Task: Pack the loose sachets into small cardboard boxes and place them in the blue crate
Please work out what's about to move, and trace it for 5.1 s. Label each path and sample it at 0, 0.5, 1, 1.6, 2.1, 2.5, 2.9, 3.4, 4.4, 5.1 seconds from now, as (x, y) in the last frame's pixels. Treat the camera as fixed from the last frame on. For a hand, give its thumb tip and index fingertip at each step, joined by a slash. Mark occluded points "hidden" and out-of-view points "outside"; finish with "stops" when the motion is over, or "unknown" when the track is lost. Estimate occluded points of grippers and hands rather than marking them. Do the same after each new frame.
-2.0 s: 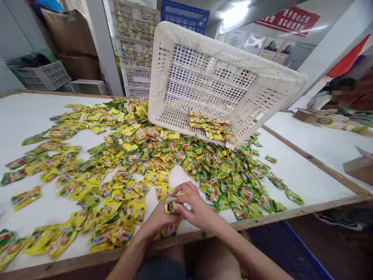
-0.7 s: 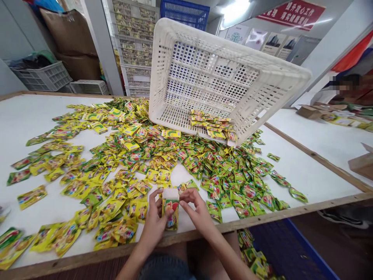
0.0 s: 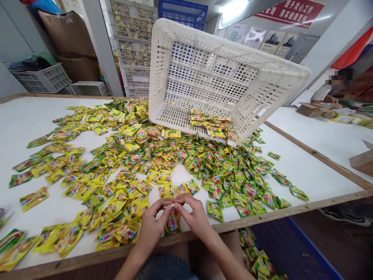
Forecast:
small yellow-green cardboard box: (173, 219) (173, 220) (245, 241) hidden hidden hidden hidden hidden hidden hidden
small yellow-green cardboard box: hidden hidden hidden hidden (158, 151) (156, 144) (136, 182) (136, 194) (151, 221) (176, 218)
small yellow-green cardboard box: hidden hidden hidden hidden (165, 161) (167, 181) stops
bunch of yellow and green sachets: hidden hidden hidden hidden hidden hidden hidden hidden (178, 210) (189, 192)
left hand: (172, 208)/(174, 204) (174, 207)/(175, 204) (174, 206)/(174, 196) (132, 125)/(122, 121) (158, 156)/(158, 145) (158, 149)/(156, 143) (138, 183)/(143, 175) (144, 199)/(144, 193) (154, 220)/(157, 216) (190, 216)/(186, 210)
right hand: (176, 206)/(174, 204) (179, 205)/(176, 203) (239, 226)/(234, 224) (213, 217)/(208, 213) (193, 191)/(189, 192) (180, 210)/(178, 196) (186, 194)/(181, 190) (176, 194)/(172, 190) (183, 202)/(182, 205) (192, 194)/(189, 189)

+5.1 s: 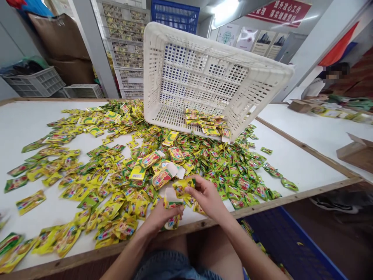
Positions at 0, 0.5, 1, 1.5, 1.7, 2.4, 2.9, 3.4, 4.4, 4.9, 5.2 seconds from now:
small yellow-green cardboard box: (173, 212) (172, 212) (173, 210) (173, 211) (173, 210) (171, 211) (188, 212) hidden hidden hidden hidden
small yellow-green cardboard box: (163, 177) (163, 177) (163, 177) (163, 177) (163, 177) (163, 177) (163, 177) (153, 166) (165, 200) (169, 208) (170, 208)
bunch of yellow and green sachets: (184, 187) (172, 197) (170, 202) hidden hidden hidden hidden hidden hidden hidden hidden
bunch of yellow and green sachets: hidden hidden hidden hidden hidden hidden hidden hidden (185, 197) (185, 195) (182, 185)
left hand: (185, 209)/(182, 204) (186, 208)/(181, 203) (182, 205)/(180, 196) (172, 206)/(174, 199) (172, 202)/(175, 200) (170, 195)/(172, 195) (169, 199)/(172, 191) (162, 174)/(153, 164) (173, 200)/(171, 196) (178, 205)/(177, 204) (183, 206)/(180, 206)
right hand: (187, 188)/(184, 184) (178, 196)/(171, 191) (176, 202)/(174, 204) (179, 199)/(177, 198) (178, 198)/(175, 201) (174, 194)/(173, 197) (196, 200)/(191, 200) (217, 204)/(216, 204) (194, 200)/(192, 197) (187, 198)/(186, 194) (182, 182)/(181, 181)

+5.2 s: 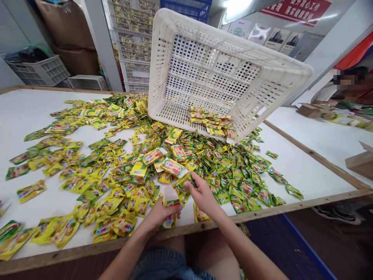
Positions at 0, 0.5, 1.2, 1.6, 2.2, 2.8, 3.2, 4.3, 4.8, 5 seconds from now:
small yellow-green cardboard box: (174, 167) (174, 167) (174, 167) (174, 167) (174, 167) (174, 167) (174, 167) (177, 173) (170, 188) (170, 197)
bunch of yellow and green sachets: (184, 185) (174, 192) (170, 197) (168, 203) hidden hidden hidden hidden hidden hidden
bunch of yellow and green sachets: hidden hidden hidden hidden hidden hidden hidden (202, 211) (207, 197) (208, 195)
left hand: (184, 207)/(181, 207) (184, 207)/(182, 206) (184, 208)/(182, 209) (181, 209)/(183, 202) (173, 204)/(163, 191) (171, 200)/(169, 192) (172, 199)/(173, 197) (177, 176)/(177, 170) (176, 195)/(171, 180) (178, 201)/(176, 195)
right hand: (185, 183)/(183, 181) (178, 187)/(176, 184) (173, 197)/(174, 194) (173, 202)/(174, 207) (178, 202)/(177, 195) (180, 196)/(176, 190) (177, 196)/(175, 196) (206, 208)/(202, 202) (209, 199)/(204, 196) (210, 199)/(206, 196)

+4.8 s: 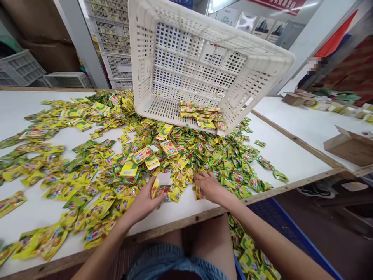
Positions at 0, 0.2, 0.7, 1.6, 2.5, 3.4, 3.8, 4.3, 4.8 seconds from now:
small yellow-green cardboard box: (161, 186) (161, 194) (175, 208) (172, 202) (171, 206) (174, 206) (174, 207) (176, 208) hidden
bunch of yellow and green sachets: (199, 191) (201, 188) (206, 182) (194, 171) (168, 197) hidden hidden hidden hidden
left hand: (167, 193)/(162, 177) (170, 198)/(168, 192) (185, 204)/(186, 198) (184, 202)/(182, 200) (185, 203)/(182, 201) (172, 198)/(172, 192) (173, 199)/(175, 196) (174, 201)/(177, 198) (151, 157)/(144, 144)
right hand: (201, 192)/(197, 189) (202, 192)/(199, 189) (205, 182)/(204, 180) (190, 177)/(190, 170) (174, 190)/(172, 195) (178, 191)/(175, 192) (178, 196)/(176, 194) (180, 197)/(176, 196) (247, 208)/(246, 210)

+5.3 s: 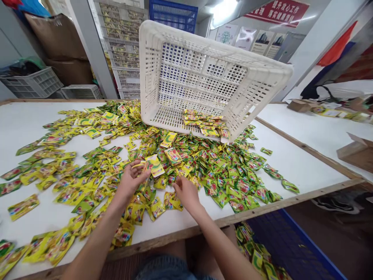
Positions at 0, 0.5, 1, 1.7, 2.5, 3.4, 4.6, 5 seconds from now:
small yellow-green cardboard box: (139, 166) (147, 193) (160, 197) (164, 205) (172, 213) (171, 216) stops
bunch of yellow and green sachets: hidden (166, 183) (176, 193) (177, 196) (173, 195) (171, 199) hidden hidden
left hand: (149, 171)/(142, 162) (154, 191)/(151, 185) (166, 196)/(166, 189) (169, 203)/(165, 190) (185, 213)/(180, 210) (185, 209)/(181, 208) (169, 203)/(170, 204) (169, 205)/(172, 201)
right hand: (175, 183)/(177, 183) (166, 184)/(168, 177) (174, 191)/(177, 190) (177, 195)/(176, 195) (183, 193)/(179, 193) (178, 199)/(171, 195) (176, 204)/(172, 203) (174, 203)/(171, 202)

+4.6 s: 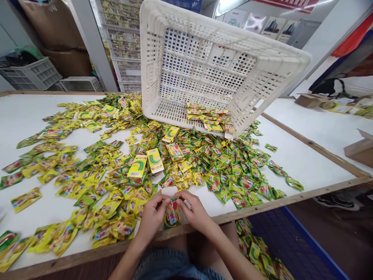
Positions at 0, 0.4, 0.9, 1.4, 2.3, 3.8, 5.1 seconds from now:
small yellow-green cardboard box: (171, 212) (172, 213) (172, 213) (255, 231) hidden hidden hidden
small yellow-green cardboard box: (138, 166) (138, 166) (138, 166) (140, 164) (144, 195) (161, 204) (171, 212)
bunch of yellow and green sachets: hidden hidden hidden hidden (189, 181) (178, 183) (169, 201)
left hand: (171, 200)/(172, 200) (171, 202)/(174, 198) (171, 199)/(173, 195) (150, 169)/(139, 156) (153, 190)/(152, 181) (170, 197)/(171, 191) (184, 208)/(182, 199)
right hand: (178, 200)/(174, 199) (176, 200)/(173, 198) (176, 199)/(173, 196) (240, 213)/(238, 213) (188, 180)/(189, 182) (179, 182)/(178, 182) (176, 196)/(176, 196)

